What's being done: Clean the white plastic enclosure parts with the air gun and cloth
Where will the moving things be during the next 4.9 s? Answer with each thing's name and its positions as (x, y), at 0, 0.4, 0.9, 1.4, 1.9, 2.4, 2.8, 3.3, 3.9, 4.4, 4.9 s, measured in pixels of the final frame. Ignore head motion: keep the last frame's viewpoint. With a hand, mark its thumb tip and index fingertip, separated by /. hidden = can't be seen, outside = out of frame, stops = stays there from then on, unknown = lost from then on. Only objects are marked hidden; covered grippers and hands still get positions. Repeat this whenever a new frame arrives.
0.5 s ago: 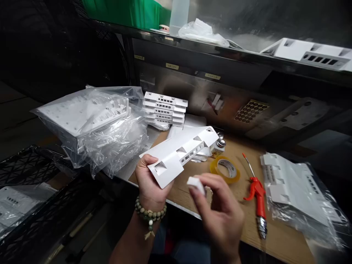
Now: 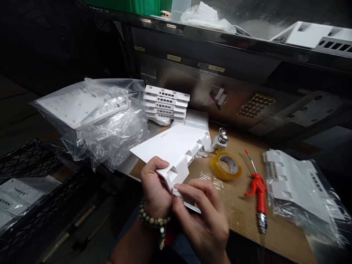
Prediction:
white plastic enclosure cover: (173, 149) (175, 151) (190, 157) (191, 159) (193, 161) (193, 158) (193, 156) (192, 172) (192, 172) (207, 177) (189, 163)
small white cleaning cloth: (177, 192) (177, 195) (220, 203) (205, 195) (187, 210) (184, 232) (274, 229) (263, 205) (255, 187) (265, 200) (249, 180)
left hand: (168, 161)/(171, 145) (169, 162)/(174, 142) (163, 152)/(172, 141) (165, 149)/(172, 142) (171, 154)/(180, 146) unknown
right hand: (181, 194)/(176, 188) (182, 196)/(176, 191) (215, 202)/(216, 201) (209, 196)/(202, 191) (179, 214)/(178, 207) (181, 224)/(181, 218) (270, 224)/(265, 223) (241, 178)/(233, 176) (266, 184)/(250, 182) (276, 194)/(258, 190) (241, 184)/(244, 178)

